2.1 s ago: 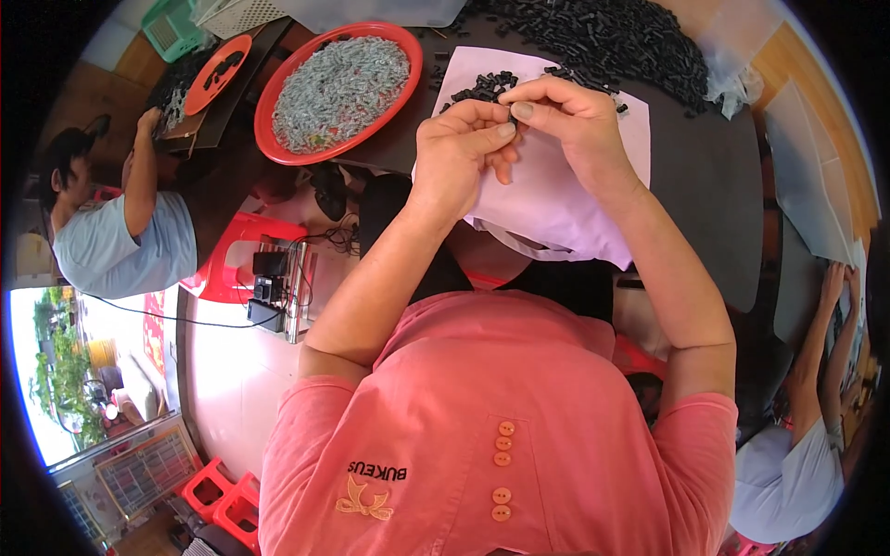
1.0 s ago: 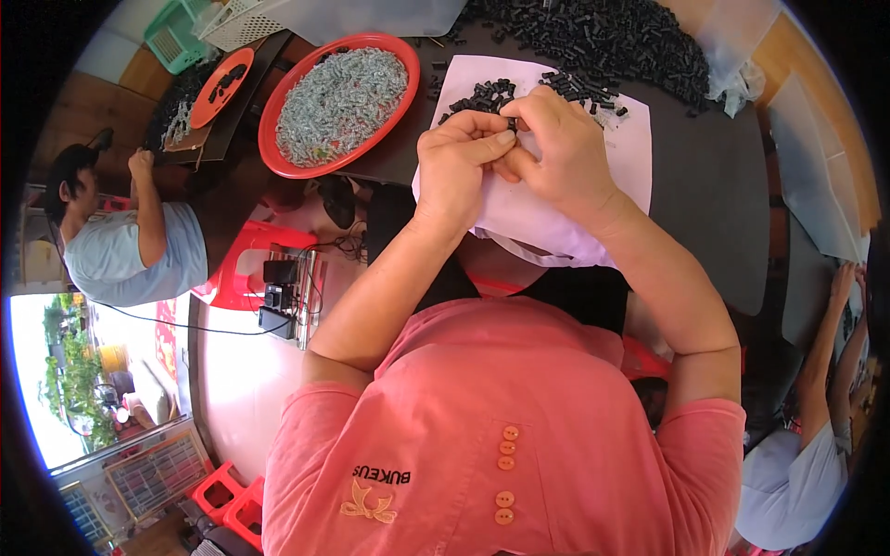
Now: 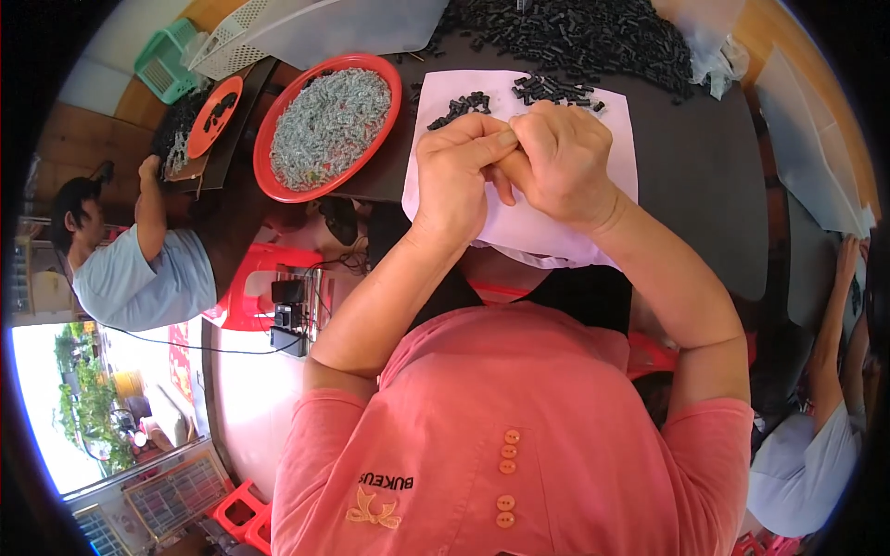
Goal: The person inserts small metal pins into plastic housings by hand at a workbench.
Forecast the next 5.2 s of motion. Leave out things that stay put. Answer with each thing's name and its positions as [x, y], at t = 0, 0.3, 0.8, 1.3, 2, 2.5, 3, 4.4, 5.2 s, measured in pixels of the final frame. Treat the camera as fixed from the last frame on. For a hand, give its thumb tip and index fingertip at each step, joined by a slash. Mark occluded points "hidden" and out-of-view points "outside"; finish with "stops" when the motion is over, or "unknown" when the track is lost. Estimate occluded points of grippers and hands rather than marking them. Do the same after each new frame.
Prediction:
small black plastic housing: [511, 124] [517, 121] [504, 121] [507, 125] [497, 136] [484, 132] [487, 139] hidden [504, 160]
small black plastic plunger: hidden [510, 110] [502, 108] [503, 114] [499, 124] [486, 124] hidden hidden hidden
left hand: [507, 128]/[517, 144] [504, 115]/[518, 127] [490, 125]/[501, 127] [495, 127]/[507, 132] [468, 125]/[498, 132] [474, 132]/[483, 133] [481, 141]/[483, 144] [468, 194]/[457, 194] [501, 167]/[485, 155]
right hand: [504, 154]/[531, 146] [499, 142]/[515, 122] [504, 132]/[512, 107] [508, 133]/[506, 103] [506, 136]/[507, 115] [501, 145]/[502, 122] [502, 132]/[500, 125] [484, 195]/[496, 184] [584, 127]/[589, 134]

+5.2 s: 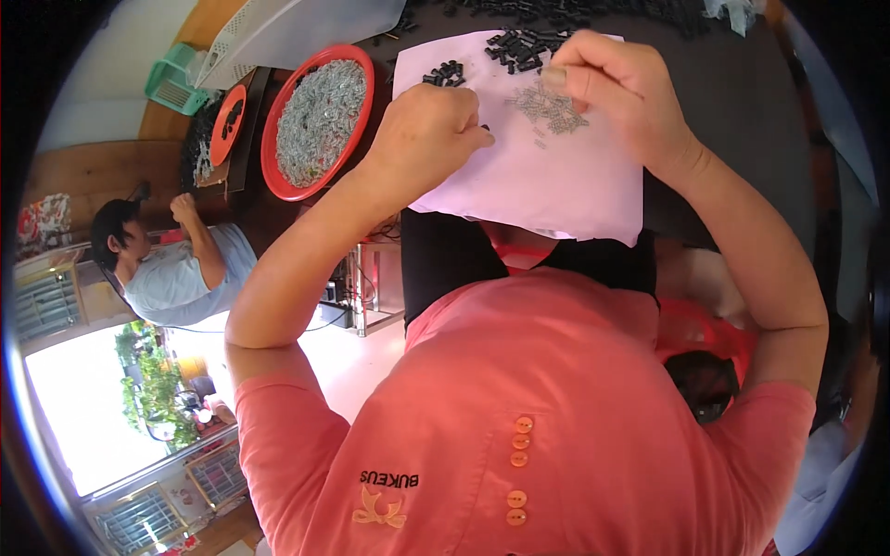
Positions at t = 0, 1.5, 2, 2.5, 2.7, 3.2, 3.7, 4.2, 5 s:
small black plastic housing: [485, 128] hidden hidden hidden hidden hidden hidden hidden [490, 148]
small black plastic plunger: hidden hidden [539, 141] [554, 157] stops
left hand: [482, 137]/[465, 126] [516, 139]/[510, 126] [481, 115]/[480, 125] [500, 119]/[510, 130] [501, 115]/[508, 125] [505, 116]/[516, 119] [518, 121]/[508, 120] [514, 117]/[508, 115] [483, 158]/[483, 146]
right hand: [556, 79]/[568, 86] [560, 74]/[567, 70] [550, 141]/[546, 127] [531, 127]/[531, 115] [529, 128]/[529, 119] [529, 121]/[534, 114] [527, 110]/[545, 122] [529, 104]/[542, 106] [539, 118]/[543, 113]

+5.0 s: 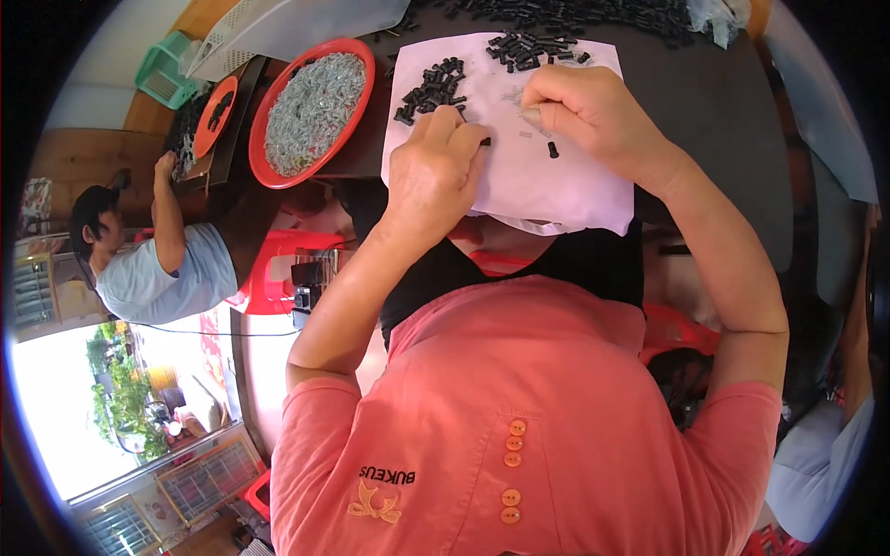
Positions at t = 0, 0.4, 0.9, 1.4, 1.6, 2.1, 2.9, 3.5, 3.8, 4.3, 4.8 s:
small black plastic housing: [485, 142] [484, 141] [510, 129] [515, 127] [506, 119] [512, 119] [514, 120] [513, 123] [511, 127] [504, 119] [497, 112]
small black plastic plunger: [552, 150] [552, 150] [552, 150] [552, 150] [552, 150] [552, 147] hidden hidden hidden hidden [492, 102]
small metal pin: [526, 108] [521, 117] [515, 127] hidden hidden hidden hidden hidden hidden hidden hidden
left hand: [478, 151]/[480, 139] [490, 150]/[482, 139] [508, 139]/[501, 132] [517, 136]/[512, 129] [505, 130]/[503, 124] [508, 126]/[515, 113] [512, 124]/[511, 120] [511, 128]/[508, 124] [512, 132]/[505, 127] [497, 115]/[500, 115] [483, 106]/[490, 102]
right hand: [537, 113]/[540, 109] [523, 129]/[534, 122] [527, 132]/[533, 123] [546, 120]/[554, 109] [559, 154]/[565, 138] [560, 149]/[562, 144] [526, 111]/[511, 104] [522, 110]/[498, 105] [510, 112]/[486, 104] [504, 109]/[498, 94] [506, 123]/[489, 91]

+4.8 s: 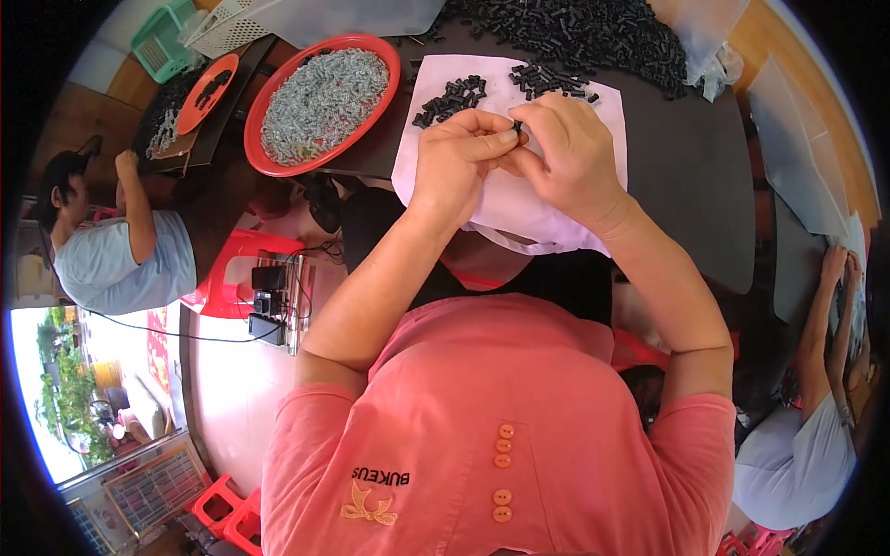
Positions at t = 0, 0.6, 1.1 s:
left hand: [506, 127]/[512, 125] [517, 131]/[525, 139] [520, 142]/[522, 150]
right hand: [524, 146]/[520, 115] [523, 143]/[533, 125] [518, 155]/[533, 148]

